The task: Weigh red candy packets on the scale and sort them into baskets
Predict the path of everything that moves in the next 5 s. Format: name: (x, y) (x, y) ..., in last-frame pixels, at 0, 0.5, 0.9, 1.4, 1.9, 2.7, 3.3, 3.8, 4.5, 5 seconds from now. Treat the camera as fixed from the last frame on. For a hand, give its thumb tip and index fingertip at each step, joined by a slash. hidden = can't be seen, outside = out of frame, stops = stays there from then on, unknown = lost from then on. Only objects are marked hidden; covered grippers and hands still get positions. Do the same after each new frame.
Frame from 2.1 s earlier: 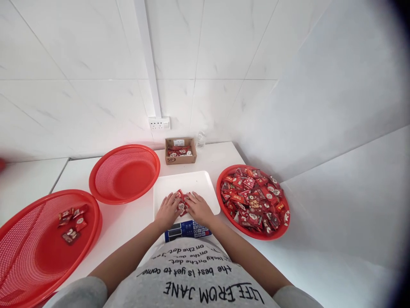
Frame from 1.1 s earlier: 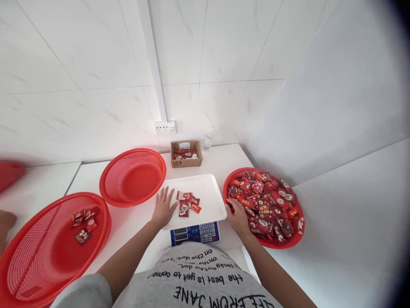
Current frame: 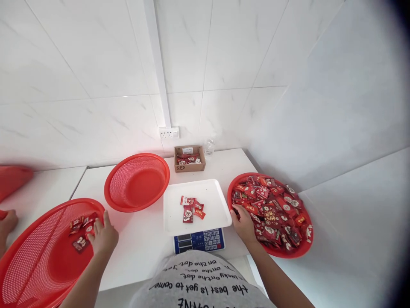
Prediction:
red plastic mesh basket: (51, 252) (42, 238) (55, 235) stops
red plastic mesh basket: (137, 181) (137, 181) (132, 190) (133, 194) stops
dark red candy packet with white logo: (188, 215) (188, 215) (188, 215) (188, 215) (181, 209) (155, 183) stops
red and white candy packet: (187, 201) (187, 201) (187, 201) (187, 201) (187, 201) (191, 201) (145, 178) stops
small dark red candy packet: (199, 205) (199, 205) (199, 205) (199, 205) (199, 205) (199, 205) (199, 205) (180, 192) (137, 214) (137, 214)
small orange candy packet: (199, 214) (199, 214) (199, 214) (199, 214) (199, 214) (199, 214) (199, 214) (199, 214) (195, 209) (144, 193)
left hand: (113, 222)/(106, 211) (116, 214)/(109, 201) (136, 221)/(135, 214) (181, 218)/(179, 208) (175, 212)/(181, 207) (188, 205)/(191, 201) (187, 202)/(191, 196) (175, 197)/(181, 193) (192, 213)/(200, 210) (160, 200)/(159, 192)
right hand: (232, 210)/(231, 205) (232, 210)/(231, 206) (232, 210)/(231, 206) (232, 210)/(231, 206) (232, 210)/(231, 206) (232, 210)/(230, 205) (232, 210)/(230, 205) (233, 210)/(230, 206) (233, 209)/(230, 204) (234, 199)/(235, 194)

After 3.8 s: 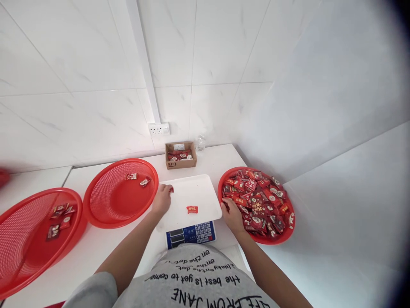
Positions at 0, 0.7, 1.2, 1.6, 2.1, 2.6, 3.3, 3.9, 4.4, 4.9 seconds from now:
small dark red candy packet: (171, 189) (127, 214) stops
small orange candy packet: (192, 210) (187, 205) (134, 192) (135, 188) stops
dark red candy packet with white lettering: hidden hidden hidden (231, 189) (204, 208) (183, 203) stops
small red and white candy packet: hidden hidden hidden hidden hidden hidden (231, 193) (232, 184) (215, 192) (218, 197)
left hand: (167, 194)/(173, 190) (183, 209)/(192, 206) (150, 198)/(150, 190) (171, 207)/(172, 201) (197, 210)/(198, 209) (176, 207)/(182, 201) (182, 211)/(186, 208) (182, 214)/(186, 212) (190, 221)/(195, 215) (195, 210)/(202, 206)
right hand: (223, 204)/(221, 200) (223, 203)/(221, 199) (224, 193)/(225, 188) (230, 192)/(227, 187) (202, 213)/(199, 207) (228, 202)/(226, 194) (233, 194)/(230, 193) (233, 186)/(231, 184) (215, 194)/(214, 193) (218, 199)/(217, 199)

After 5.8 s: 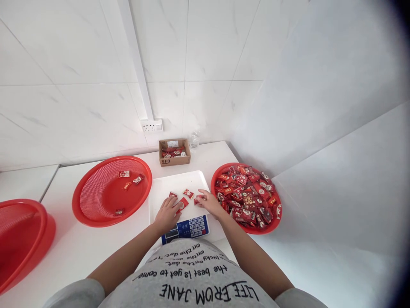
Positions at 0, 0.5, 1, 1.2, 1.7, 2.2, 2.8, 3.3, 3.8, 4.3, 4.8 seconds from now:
small red and white candy packet: (188, 193) (184, 193) (179, 193) stops
small dark red candy packet: (197, 201) (195, 204) (188, 204) stops
red candy packet with white patch: hidden hidden hidden hidden (225, 191) (198, 195) (228, 183) hidden hidden hidden hidden
orange-red candy packet: hidden hidden hidden hidden hidden hidden hidden (188, 215) (185, 219) (184, 218) (219, 194)
left hand: (179, 212)/(183, 204) (194, 211)/(197, 200) (182, 210)/(182, 196) (175, 212)/(173, 198) (174, 214)/(172, 201) (175, 216)/(174, 204) (175, 217)/(174, 205) (184, 219)/(182, 222) (184, 216)/(180, 222) (188, 219)/(183, 227) (172, 213)/(174, 207)
right hand: (196, 199)/(196, 190) (219, 194)/(216, 189) (222, 197)/(221, 188) (222, 198)/(220, 194) (226, 190)/(225, 192) (199, 193)/(199, 195) (228, 187)/(225, 180) (189, 205)/(185, 202) (185, 210)/(181, 206) (186, 214)/(190, 221) (223, 195)/(222, 199)

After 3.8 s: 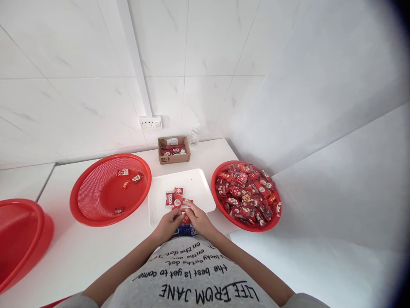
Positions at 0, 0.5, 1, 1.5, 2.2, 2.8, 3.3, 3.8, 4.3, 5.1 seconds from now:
dark red candy packet with white lettering: (170, 199) (170, 199) (170, 199) (170, 199) hidden hidden hidden hidden (182, 204) (189, 204)
red candy packet with round logo: (177, 202) (177, 202) (177, 202) (177, 202) (186, 195) (184, 197) (186, 194) (188, 196) (186, 191) hidden
orange-red candy packet: (186, 217) (184, 216) (220, 192) hidden hidden hidden hidden hidden hidden hidden
left hand: (184, 215)/(180, 220) (188, 218)/(183, 226) (173, 211)/(175, 205) (174, 217)/(177, 206) (188, 208)/(194, 200) (182, 202)/(185, 190) (184, 198)/(181, 184) (187, 206)/(190, 192) (184, 201)/(189, 193) (188, 211)/(190, 196)
right hand: (186, 209)/(181, 204) (186, 213)/(190, 220) (224, 193)/(222, 197) (221, 199)/(221, 194) (219, 200)/(216, 197) stops

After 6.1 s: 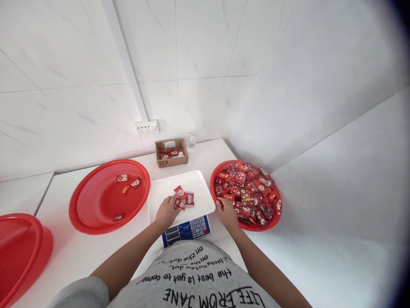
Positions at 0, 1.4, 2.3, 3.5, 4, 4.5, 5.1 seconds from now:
red plastic mesh basket: (15, 257) (15, 257) (15, 257) hidden (72, 189) (110, 190) (110, 190)
dark red candy packet with white lettering: (190, 198) (190, 195) (188, 190) stops
left hand: (179, 208)/(178, 194) (192, 203)/(191, 190) (179, 195)/(176, 183) unknown

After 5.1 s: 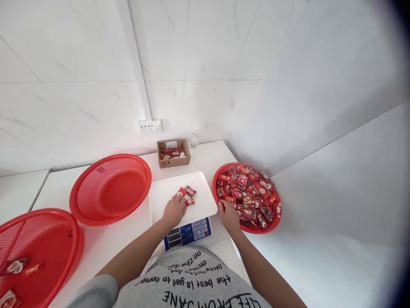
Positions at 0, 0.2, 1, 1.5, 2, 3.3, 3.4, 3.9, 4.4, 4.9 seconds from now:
dark red candy packet with white lettering: (190, 191) (190, 191) (188, 191) (140, 183) (138, 188) stops
red candy packet with round logo: (181, 193) (180, 196) hidden hidden (113, 205) stops
dark red candy packet with white lettering: hidden hidden hidden hidden (238, 194) (196, 199) stops
small orange candy packet: hidden hidden hidden hidden hidden (198, 203) (198, 203) (191, 202) (184, 201) (184, 201)
small dark red candy packet: hidden hidden hidden hidden hidden hidden hidden hidden (201, 191) (190, 206)
left hand: (185, 208)/(187, 203) (182, 207)/(186, 202) (190, 194)/(189, 191) (142, 184)/(131, 178) (179, 206)/(177, 197) (196, 218)/(199, 204) (196, 219)/(200, 205) (189, 217)/(192, 204) (184, 216)/(184, 203) (186, 219)/(186, 204)
right hand: (221, 203)/(219, 201) (221, 203)/(219, 200) (221, 204)/(219, 200) (223, 198)/(222, 191) (230, 193)/(227, 189) (223, 195)/(222, 184) (224, 193)/(222, 182) (228, 189)/(224, 186) (211, 193)/(208, 191) (203, 194)/(201, 194)

